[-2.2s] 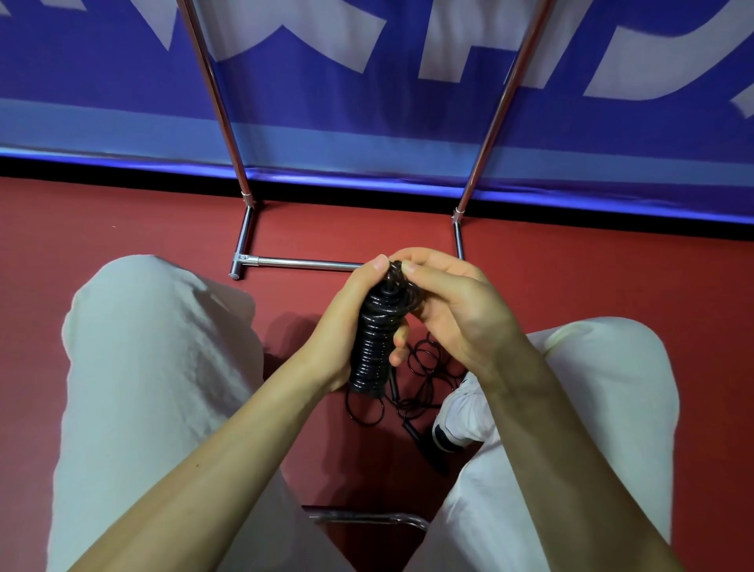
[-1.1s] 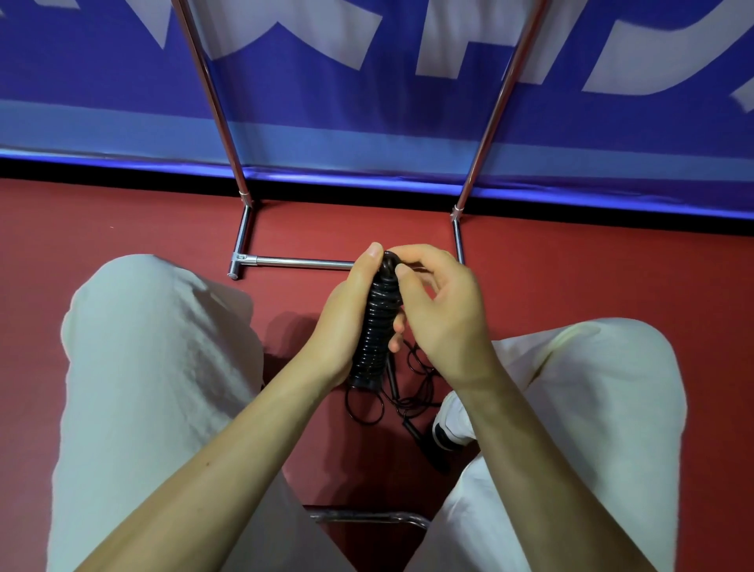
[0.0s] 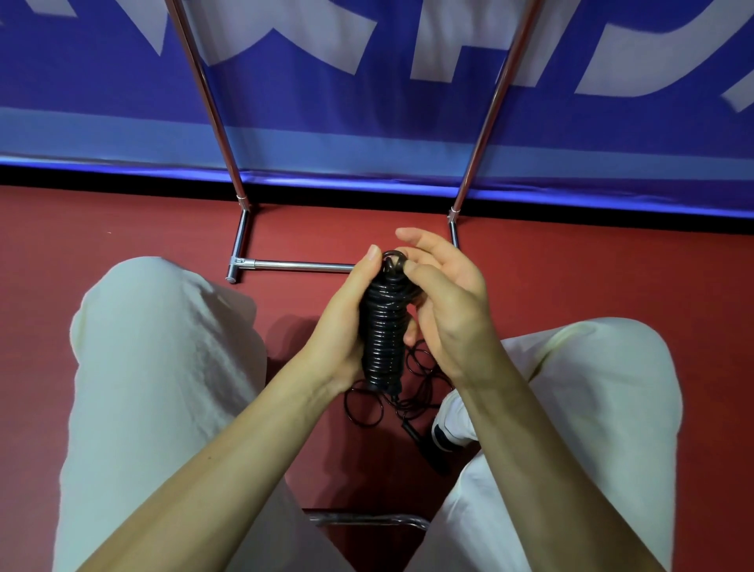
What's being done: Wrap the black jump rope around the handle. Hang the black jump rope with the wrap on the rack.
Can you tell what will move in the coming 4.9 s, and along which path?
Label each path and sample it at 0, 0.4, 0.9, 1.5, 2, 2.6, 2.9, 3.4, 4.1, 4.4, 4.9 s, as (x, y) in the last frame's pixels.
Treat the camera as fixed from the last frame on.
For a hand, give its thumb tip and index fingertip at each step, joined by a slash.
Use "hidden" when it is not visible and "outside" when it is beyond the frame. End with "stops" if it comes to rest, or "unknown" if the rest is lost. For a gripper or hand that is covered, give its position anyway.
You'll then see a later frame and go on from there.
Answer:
black jump rope, tightly coiled: (385, 323) (381, 303) (366, 280) (317, 225) outside outside outside outside outside outside outside
left hand: (384, 246)/(427, 275) (388, 237)/(407, 276) (363, 230)/(390, 263) (298, 143)/(344, 185) outside unknown
right hand: (403, 264)/(391, 235) (407, 255)/(405, 255) (393, 248)/(378, 258) (330, 159)/(334, 184) outside unknown

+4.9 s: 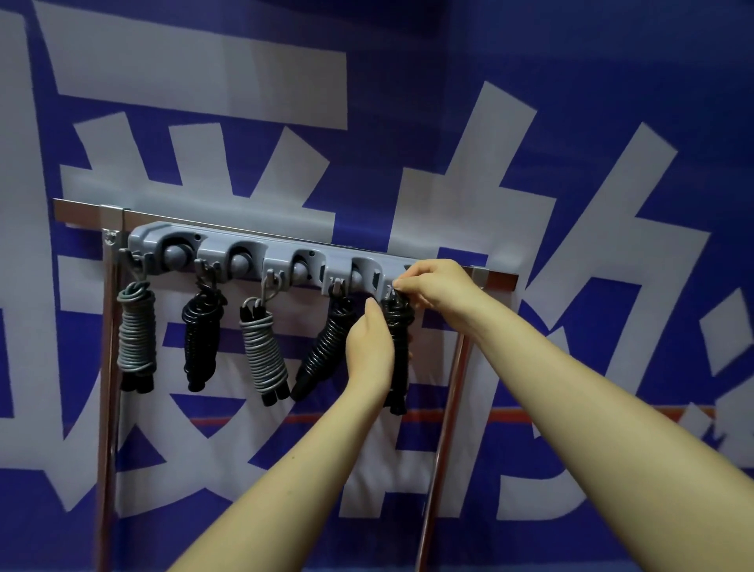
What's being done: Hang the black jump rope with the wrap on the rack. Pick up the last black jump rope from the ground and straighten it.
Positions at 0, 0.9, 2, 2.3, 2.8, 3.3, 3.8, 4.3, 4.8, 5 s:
black jump rope, tightly coiled: (398, 351) (392, 341) (380, 342) stops
left hand: (371, 294)/(407, 321) (366, 298)/(399, 309) (371, 349)/(379, 374) (337, 460)/(357, 490) outside outside outside outside outside outside
right hand: (396, 286)/(401, 289) (394, 290)/(388, 286) (421, 344)/(415, 336) (413, 493)/(390, 488) outside outside outside outside outside outside

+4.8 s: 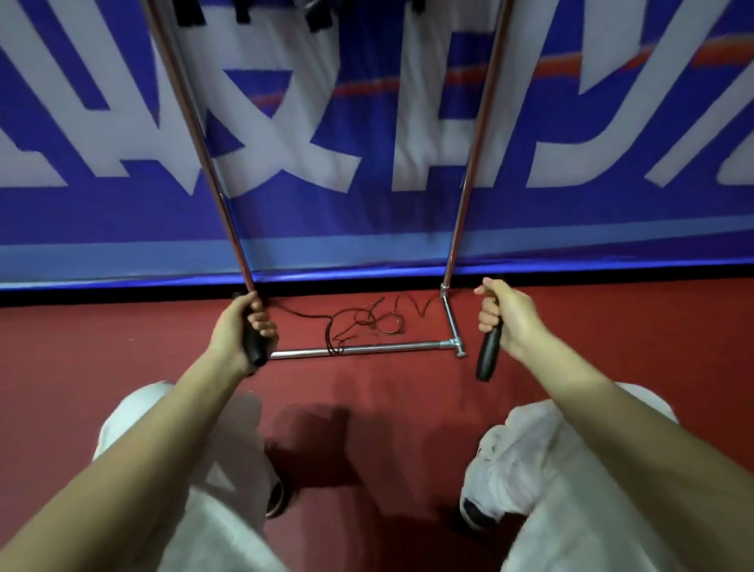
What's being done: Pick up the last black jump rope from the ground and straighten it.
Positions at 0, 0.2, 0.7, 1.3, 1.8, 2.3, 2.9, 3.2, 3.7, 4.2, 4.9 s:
black jump rope with smooth handles: (371, 327) (367, 351) (367, 378) (331, 394) (236, 361) (239, 358) (334, 389) (294, 367) (309, 367) (334, 356) (320, 358)
left hand: (265, 292)/(257, 306) (265, 310)/(262, 325) (321, 348)/(350, 369) (362, 372)/(357, 387) (225, 325)/(230, 336) (234, 323)/(234, 329) (360, 355)/(370, 368) (301, 333)/(297, 341) (310, 330)/(317, 328) (326, 326)/(334, 330) (316, 331)/(329, 341)
right hand: (484, 282)/(481, 294) (483, 298)/(484, 320) (431, 307)/(426, 346) (371, 305)/(354, 326) (386, 430)/(405, 445) (461, 380)/(465, 393) (366, 330)/(361, 350) (345, 368)/(350, 398) (358, 379)/(342, 395) (366, 361)/(346, 378) (364, 347)/(348, 369)

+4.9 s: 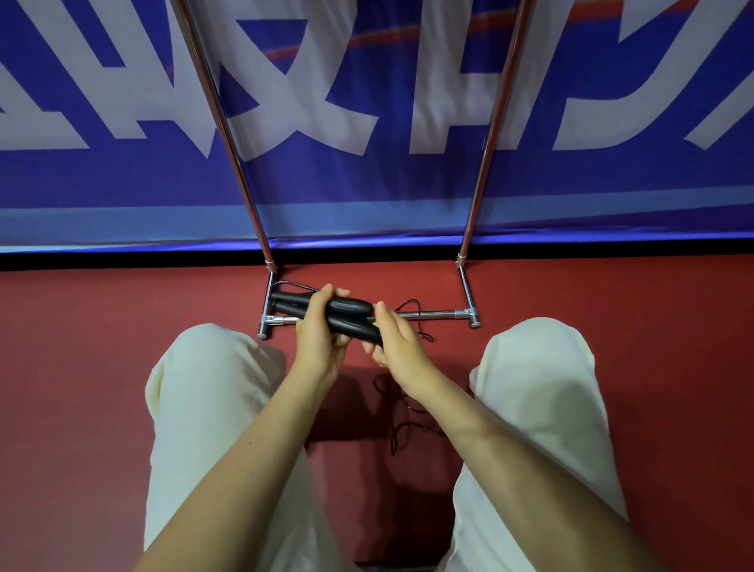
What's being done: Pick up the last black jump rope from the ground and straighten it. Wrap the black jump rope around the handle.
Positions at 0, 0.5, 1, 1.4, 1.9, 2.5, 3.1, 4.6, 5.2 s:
black jump rope with smooth handles: (333, 316) (307, 316) (339, 340) (365, 348) (343, 304) (360, 312) (356, 356) (416, 313) (402, 318)
left hand: (330, 289)/(342, 298) (319, 296)/(333, 305) (359, 331)/(355, 348) (385, 331)/(380, 331) (342, 284)/(341, 300) (356, 293)/(365, 307) (365, 341)/(360, 359) (393, 308)/(403, 306) (384, 311)/(393, 305)
right hand: (377, 305)/(360, 326) (348, 361)/(344, 384) (371, 354)/(372, 358) (392, 322)/(386, 341) (375, 339)/(371, 353) (371, 357)/(382, 377) (367, 363)/(370, 357) (435, 301)/(415, 319) (414, 306)/(387, 316)

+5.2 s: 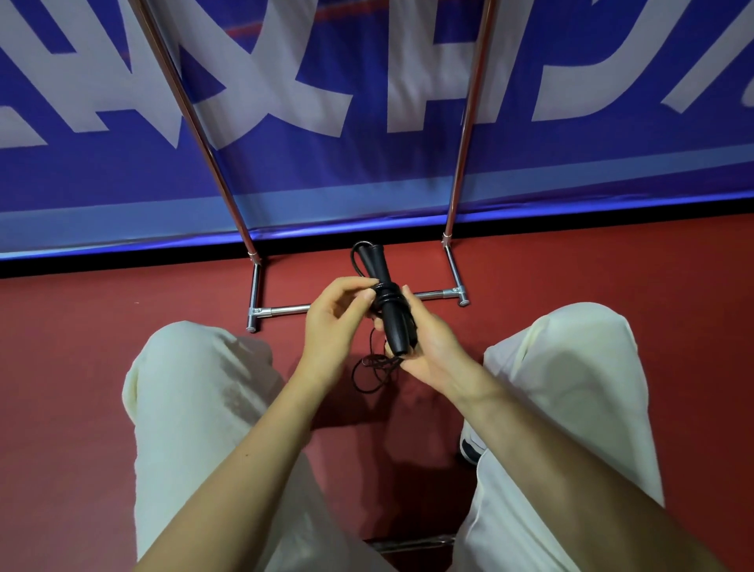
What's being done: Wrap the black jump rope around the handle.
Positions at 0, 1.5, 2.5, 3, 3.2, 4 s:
black jump rope with smooth handles: (388, 300) (359, 310) (371, 308) (384, 309) (380, 306) (386, 309)
left hand: (369, 294)/(378, 287) (354, 285)/(373, 301) (384, 283)/(398, 328) (362, 290)/(398, 321) (356, 291)/(392, 322) (358, 308)/(393, 320)
right hand: (399, 287)/(372, 299) (386, 306)/(388, 329) (381, 302)/(363, 294) (381, 298)/(395, 307) (377, 296)/(391, 313) (387, 293)/(393, 314)

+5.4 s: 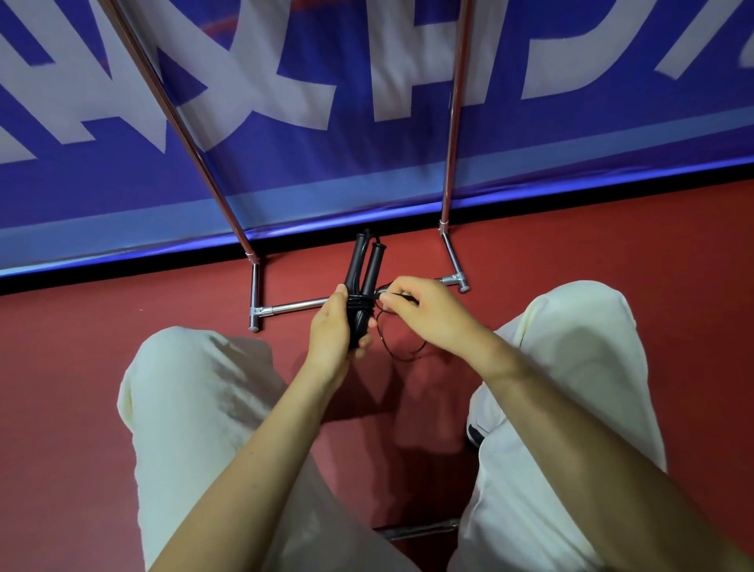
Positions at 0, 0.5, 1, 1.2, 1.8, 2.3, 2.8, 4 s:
black jump rope with smooth handles: (362, 295) (364, 291) (370, 295) (373, 299) (369, 296) (359, 298) (354, 294) (378, 303)
left hand: (340, 286)/(367, 305) (342, 281)/(385, 300) (365, 276)/(400, 317) (374, 284)/(405, 328) (345, 281)/(385, 301) (343, 296)/(366, 303) (342, 283)/(366, 302) (357, 286)/(396, 310)
right hand: (381, 296)/(388, 309) (392, 287)/(383, 300) (385, 298)/(368, 283) (379, 298)/(372, 290) (365, 296)/(377, 302) (371, 304)/(370, 310) (371, 308)/(367, 306) (363, 301)/(400, 310)

